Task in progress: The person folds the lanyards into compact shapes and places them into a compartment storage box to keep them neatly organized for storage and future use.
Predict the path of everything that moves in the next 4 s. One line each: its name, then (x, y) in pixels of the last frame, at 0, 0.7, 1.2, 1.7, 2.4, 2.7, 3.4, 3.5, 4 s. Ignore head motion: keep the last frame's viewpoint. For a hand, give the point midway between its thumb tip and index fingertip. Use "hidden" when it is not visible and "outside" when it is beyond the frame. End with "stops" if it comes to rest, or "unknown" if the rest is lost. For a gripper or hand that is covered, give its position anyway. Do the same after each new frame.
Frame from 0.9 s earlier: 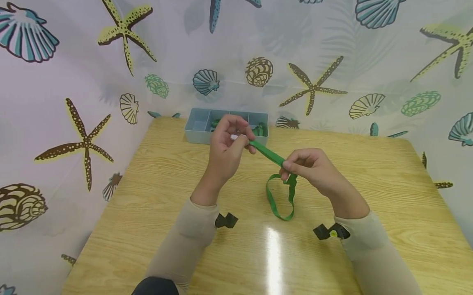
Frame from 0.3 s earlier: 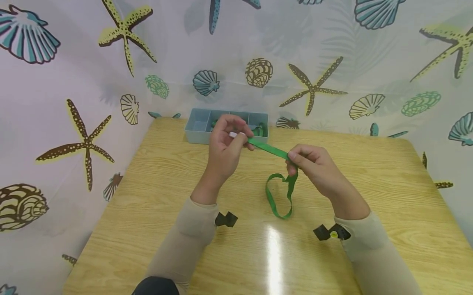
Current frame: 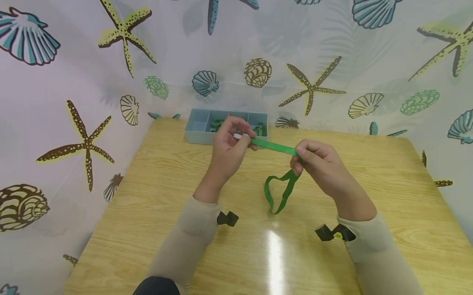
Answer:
green ribbon lanyard: (290, 156) (301, 148) (307, 143) (311, 139) (305, 154) (291, 148) (286, 157) (286, 163) (287, 159)
left hand: (249, 133) (255, 139) (258, 146) (263, 155) (281, 151) (288, 158) (287, 164) stops
right hand: (296, 157) (306, 151) (316, 145) (321, 140) (305, 137) (298, 140) (289, 142) (290, 142) (294, 146)

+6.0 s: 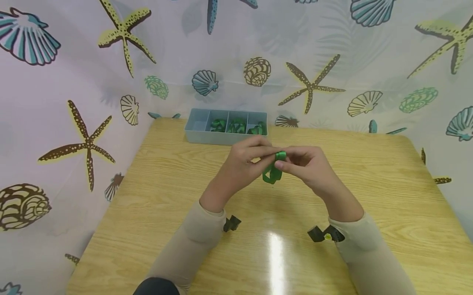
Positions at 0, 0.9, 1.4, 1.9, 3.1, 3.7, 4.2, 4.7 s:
green ribbon lanyard: (276, 168) (278, 164) (279, 164) (283, 163) (285, 159) (284, 159) (275, 158) (267, 158)
left hand: (279, 155) (277, 151) (276, 152) (280, 154) (287, 162) (284, 161) (275, 159) (267, 159)
right hand: (275, 160) (278, 170) (279, 172) (282, 167) (285, 159) (283, 159) (286, 154) (288, 145)

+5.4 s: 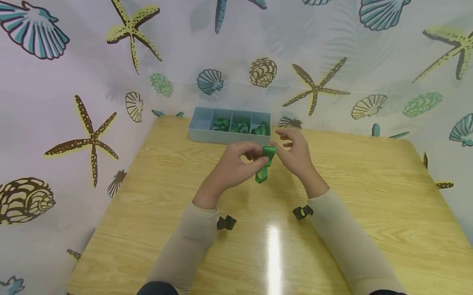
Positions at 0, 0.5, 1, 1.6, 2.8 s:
green ribbon lanyard: (266, 160) (258, 157) (250, 152) (247, 152) hidden
left hand: (267, 159) (259, 156) (251, 152) (248, 150) unknown
right hand: (272, 137) (262, 129) (257, 123) (257, 122) unknown

